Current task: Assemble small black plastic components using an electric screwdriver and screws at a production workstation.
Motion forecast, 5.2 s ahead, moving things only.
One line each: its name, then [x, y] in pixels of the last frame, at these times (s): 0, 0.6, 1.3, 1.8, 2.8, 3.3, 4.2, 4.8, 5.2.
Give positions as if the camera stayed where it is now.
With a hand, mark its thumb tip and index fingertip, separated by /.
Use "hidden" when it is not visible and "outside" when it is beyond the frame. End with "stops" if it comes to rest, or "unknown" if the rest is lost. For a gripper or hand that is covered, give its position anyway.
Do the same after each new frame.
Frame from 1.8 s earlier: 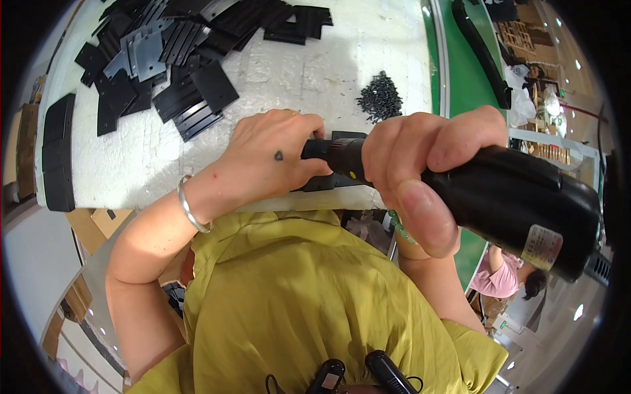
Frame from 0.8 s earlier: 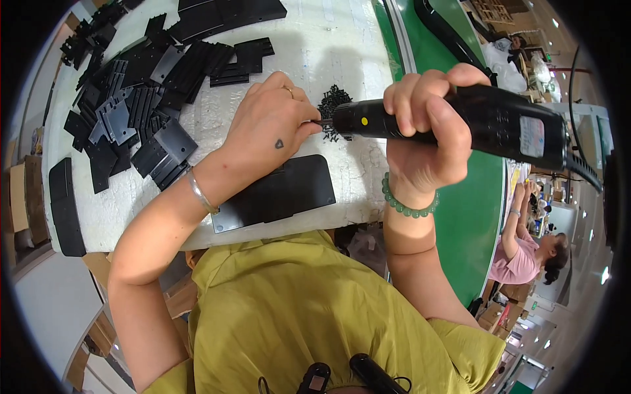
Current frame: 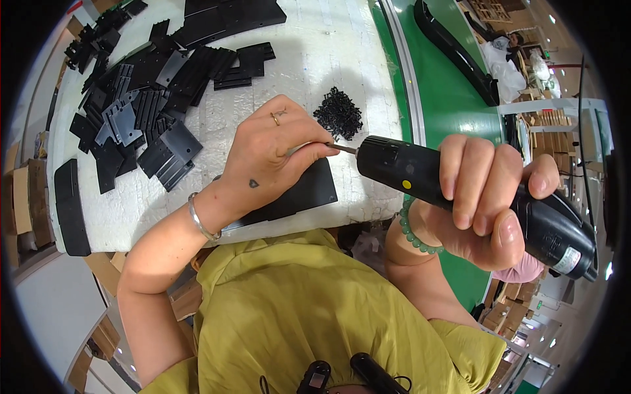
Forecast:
black electric screwdriver: [475, 197] [418, 226] [346, 273] [326, 278] [376, 198] [318, 176] [351, 125] [434, 184] [454, 181]
long black plastic panel: [286, 199] [286, 199] [277, 195] [279, 193] [274, 213] [63, 205] hidden hidden hidden
left hand: [330, 150]/[326, 142] [267, 161]/[283, 117] [282, 196]/[269, 170] [286, 195]/[272, 170] [151, 178]/[202, 195] [87, 238]/[86, 230] [171, 366]/[179, 367] [212, 47]/[207, 22] [219, 41]/[229, 4]
right hand: [507, 231]/[550, 182] [425, 269]/[479, 222] [319, 293]/[358, 264] [298, 300]/[325, 275] [333, 240]/[337, 148] [289, 192]/[291, 122] [340, 103]/[327, 68] [404, 189]/[411, 141] [432, 180]/[437, 141]

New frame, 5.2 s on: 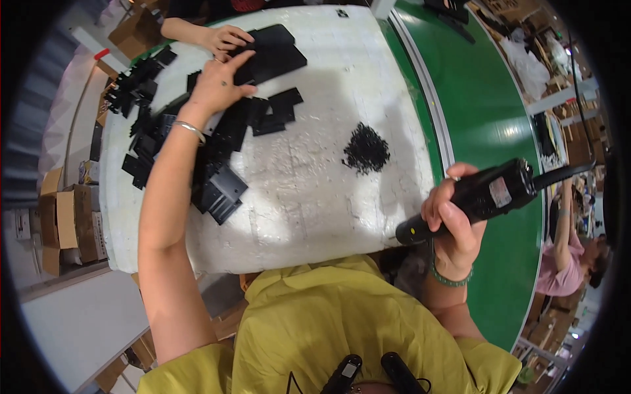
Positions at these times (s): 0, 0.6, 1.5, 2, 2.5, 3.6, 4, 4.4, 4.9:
black electric screwdriver: [467, 202] [473, 177] [445, 136] [473, 165] [445, 220] [345, 255] [341, 251] [409, 125] [453, 175]
long black plastic panel: [264, 66] [280, 107] [318, 228] [318, 228] [318, 228] [315, 233] [314, 236] [308, 221] [316, 223]
left hand: [249, 87]/[251, 51] [257, 146]/[263, 90] [337, 168]/[337, 152] [355, 169]/[350, 156] [344, 198]/[346, 164] [323, 222]/[317, 205] [321, 222]/[315, 204] [310, 216]/[301, 190] [340, 181]/[341, 165]
right hand: [444, 204]/[450, 164] [465, 161]/[475, 129] [424, 119]/[433, 86] [487, 158]/[499, 105] [449, 250]/[490, 189] [306, 260]/[341, 221] [297, 261]/[334, 222] [380, 118]/[388, 94] [438, 173]/[459, 120]

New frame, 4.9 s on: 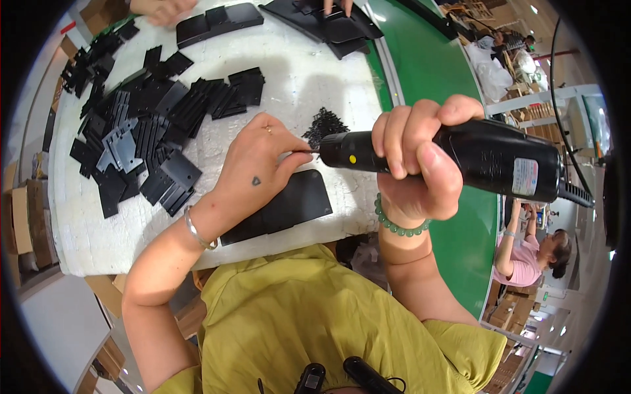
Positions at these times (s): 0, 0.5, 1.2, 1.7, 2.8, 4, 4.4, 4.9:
black electric screwdriver: [446, 155] [484, 202] [461, 243] [376, 263] [399, 258] [324, 172] [372, 164] [385, 205]
long black plastic panel: [276, 210] [276, 210] [283, 216] [274, 205] [267, 171] [112, 201] [74, 222] [74, 222]
left hand: [306, 163]/[307, 147] [319, 173]/[322, 163] [273, 195]/[291, 153] [279, 198]/[265, 161] [260, 176]/[251, 150] [103, 248]/[100, 233] [112, 136]/[100, 119] [215, 45]/[215, 10]
right hand: [432, 151]/[454, 102] [501, 231]/[540, 180] [387, 266]/[419, 225] [357, 280]/[386, 238] [393, 274]/[435, 210] [280, 201]/[277, 150] [315, 183]/[324, 137] [324, 213]/[348, 165]

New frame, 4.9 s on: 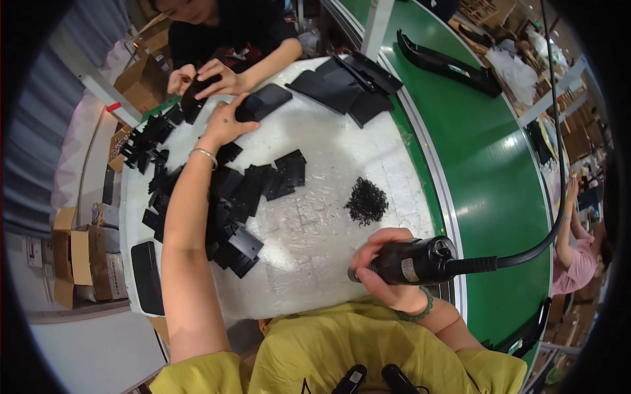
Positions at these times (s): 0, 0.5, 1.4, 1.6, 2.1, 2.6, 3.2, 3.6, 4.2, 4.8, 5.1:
black electric screwdriver: [406, 262] [456, 206] [466, 206] [473, 213] [465, 248] [405, 278] [352, 288] [340, 292] [431, 206] [449, 211] [464, 222]
long black plastic panel: [256, 106] [309, 226] [325, 270] [325, 270] [325, 270] [325, 270] [326, 276] [328, 276] [315, 270] [322, 274] [322, 274]
left hand: [254, 126]/[245, 92] [287, 254]/[297, 203] [371, 221]/[375, 210] [371, 214]/[374, 204] [372, 228]/[370, 220] [313, 272]/[305, 217] [329, 267]/[322, 250] [328, 266]/[323, 249] [312, 270]/[303, 243] [355, 231]/[355, 213] [360, 217]/[363, 208]
right hand: [357, 273]/[372, 234] [448, 194]/[458, 164] [457, 196]/[468, 161] [473, 203]/[487, 163] [473, 254]/[498, 208] [404, 285]/[422, 240] [325, 289]/[340, 258] [309, 293]/[331, 266] [414, 196]/[423, 166] [441, 201]/[451, 165] [468, 215]/[485, 173]

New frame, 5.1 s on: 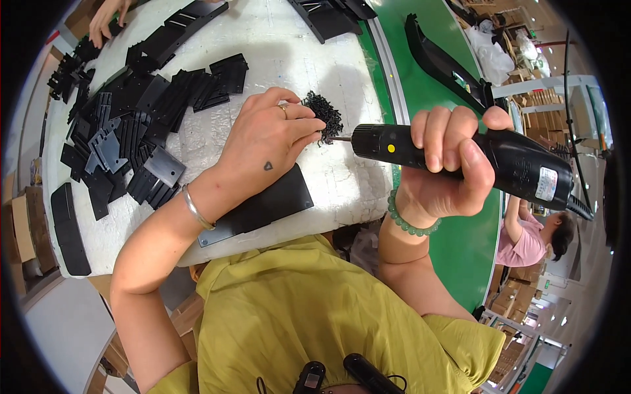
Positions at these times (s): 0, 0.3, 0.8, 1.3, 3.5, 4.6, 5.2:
black electric screwdriver: [463, 156] [463, 162] [458, 206] [356, 272] [281, 163] [300, 168] [354, 141]
long black plastic panel: [259, 209] [259, 209] [259, 209] [253, 200] [230, 202] [75, 283] hidden
left hand: [311, 139]/[317, 128] [313, 143]/[315, 133] [311, 166]/[302, 160] [252, 200]/[234, 157] [102, 176]/[150, 193] [89, 306]/[88, 301] [106, 320]/[106, 318]
right hand: [472, 148]/[496, 105] [478, 159]/[506, 109] [459, 224]/[507, 175] [346, 291]/[385, 251] [256, 246]/[255, 191] [282, 171]/[270, 120] [317, 162]/[308, 116]

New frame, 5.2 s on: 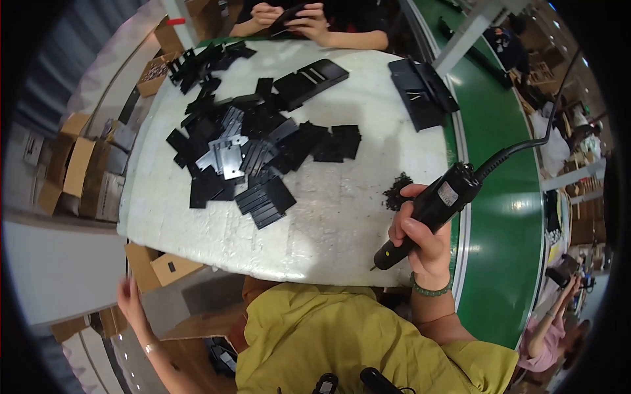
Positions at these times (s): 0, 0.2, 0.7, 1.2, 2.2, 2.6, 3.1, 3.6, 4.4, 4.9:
black electric screwdriver: [429, 215] [447, 228] [489, 238] [480, 214] [491, 221] [501, 233] [500, 250] [492, 263] [481, 262] [468, 261]
long black plastic panel: [311, 83] [311, 83] [320, 66] [337, 244] stops
small black cover plate: [278, 194] [278, 194] [278, 194] [278, 194] [278, 194] [278, 194] [278, 194] [278, 194] [282, 186] [335, 246]
left hand: [136, 289]/[137, 286] [245, 138]/[240, 120] [309, 91]/[302, 55] [327, 268]/[345, 206] [391, 214]/[402, 205] [401, 209]/[403, 201] [402, 220]/[403, 211] [401, 227]/[403, 223] [273, 194]/[288, 182] [327, 244]/[330, 229]
right hand: [403, 224]/[401, 190] [424, 234]/[427, 201] [478, 234]/[490, 202] [470, 203]/[481, 182] [486, 211]/[500, 184] [510, 231]/[529, 194] [515, 264]/[543, 226] [508, 284]/[542, 246] [488, 271]/[510, 232] [490, 269]/[510, 235]

